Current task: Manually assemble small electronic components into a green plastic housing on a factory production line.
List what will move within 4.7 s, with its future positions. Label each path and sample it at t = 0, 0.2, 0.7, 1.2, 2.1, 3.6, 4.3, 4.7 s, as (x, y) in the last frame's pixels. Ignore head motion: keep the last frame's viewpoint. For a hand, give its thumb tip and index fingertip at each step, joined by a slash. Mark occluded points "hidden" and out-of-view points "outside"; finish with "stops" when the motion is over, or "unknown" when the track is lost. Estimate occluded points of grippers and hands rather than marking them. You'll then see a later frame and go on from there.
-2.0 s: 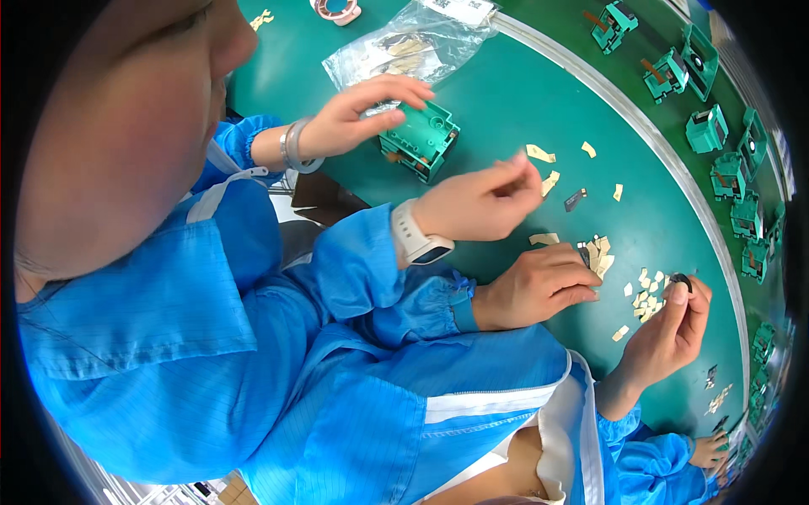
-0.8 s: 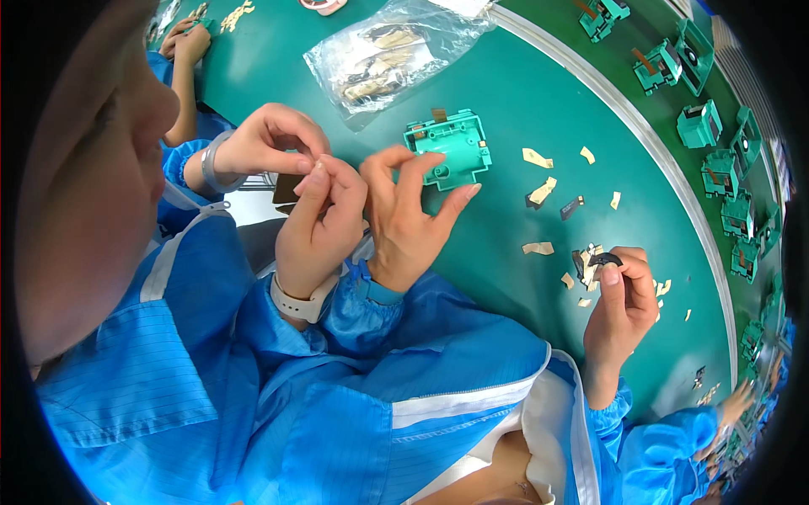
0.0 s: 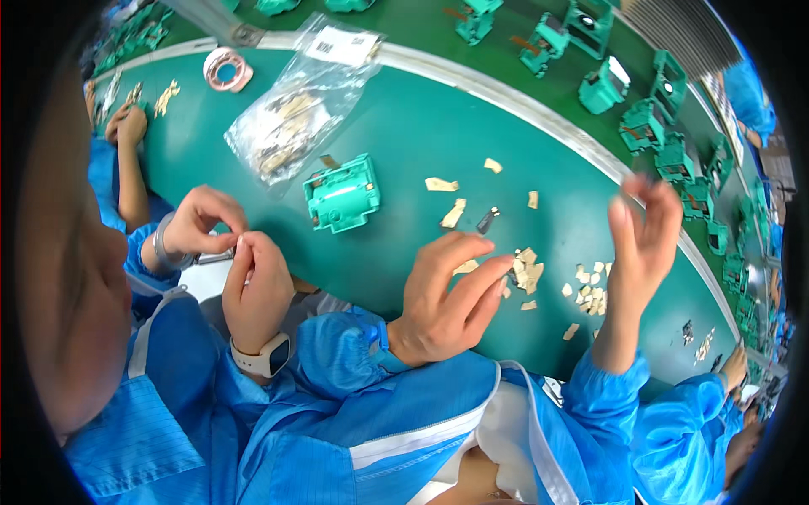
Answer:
green plastic housing with ribbon cable: (544, 44) (544, 44) (556, 175) (569, 320) (493, 295) (500, 310) (519, 315) (537, 314)
black flexible circuit strip: (647, 184) hidden hidden hidden (572, 311) (549, 312) (559, 314) (555, 324)
left hand: (496, 280)/(506, 268) (495, 283)/(504, 270) (490, 278)/(454, 218) (512, 381)/(512, 242) (514, 322)/(475, 229) (516, 318)/(483, 258) (536, 331)/(493, 257) (550, 356)/(493, 240)
right hand: (607, 201)/(640, 178) (576, 71)/(634, 29) (601, 144)/(571, 125) (588, 272)/(505, 241) (569, 311)/(580, 306) (533, 319)/(551, 310) (547, 328)/(559, 317) (557, 332)/(567, 328)

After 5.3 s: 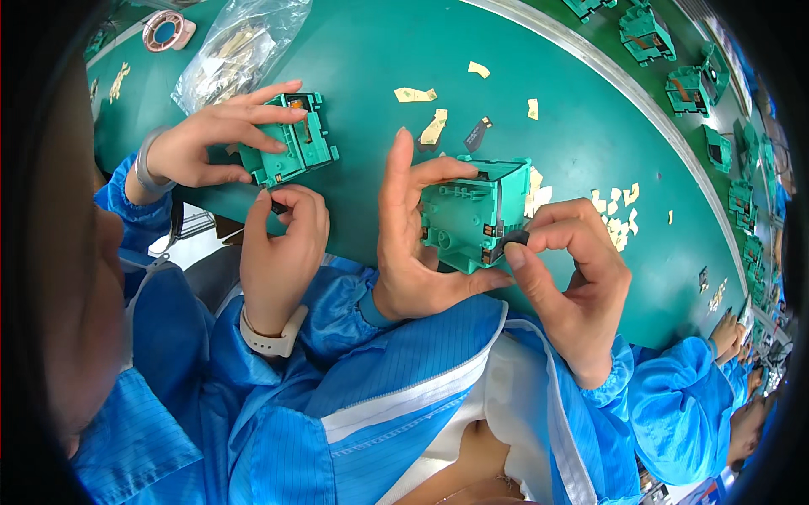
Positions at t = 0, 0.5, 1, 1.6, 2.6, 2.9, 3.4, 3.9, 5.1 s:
green plastic housing with ribbon cable: (475, 212) (486, 216) (485, 221) (484, 227) (458, 242) (466, 235) (484, 238) stops
black flexible circuit strip: (511, 240) (518, 244) (505, 255) (499, 259) (482, 282) (488, 277) (494, 267) stops
right hand: (512, 252)/(529, 246) (520, 255)/(539, 252) (504, 266)/(523, 263) (544, 244)/(532, 253) (511, 243)/(501, 259) (510, 242)/(495, 256) (558, 240)/(509, 264) (560, 227)/(506, 259) (520, 239)/(505, 252)

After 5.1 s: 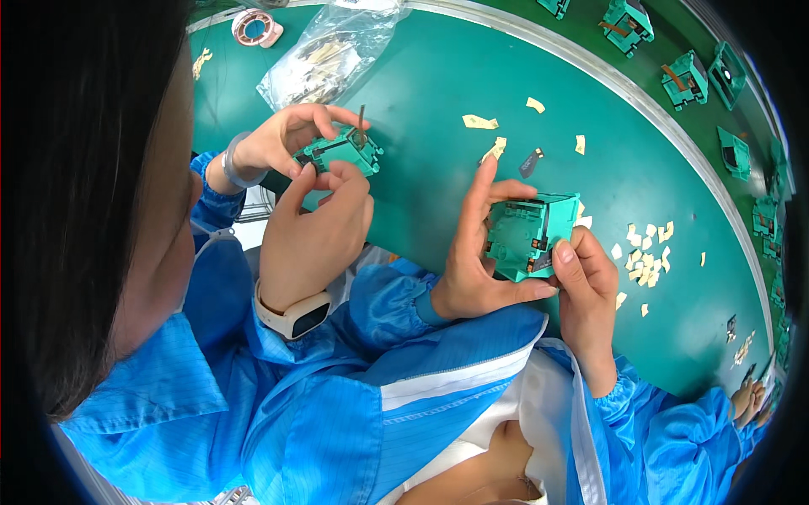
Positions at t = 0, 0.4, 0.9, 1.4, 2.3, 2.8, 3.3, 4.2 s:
green plastic housing with ribbon cable: (532, 236) (534, 232) (598, 220) (692, 40) outside outside hidden hidden
black flexible circuit strip: (541, 263) (541, 260) (609, 247) hidden hidden hidden hidden hidden
black flexible circuit strip: (531, 162) (531, 162) (531, 162) (531, 162) (531, 162) (531, 162) (531, 162) (558, 270)
left hand: (552, 294)/(487, 154) (551, 292)/(487, 151) (571, 305)/(497, 139) (567, 262)/(539, 167) (575, 246)/(554, 165) (582, 264)/(574, 187) (500, 175)/(499, 149) (564, 267)/(557, 253)
right hand: (565, 239)/(552, 254) (568, 235)/(552, 253) (631, 231)/(618, 238) (694, 31)/(689, 38) outside outside (668, 205)/(655, 186) (584, 290)/(560, 293)

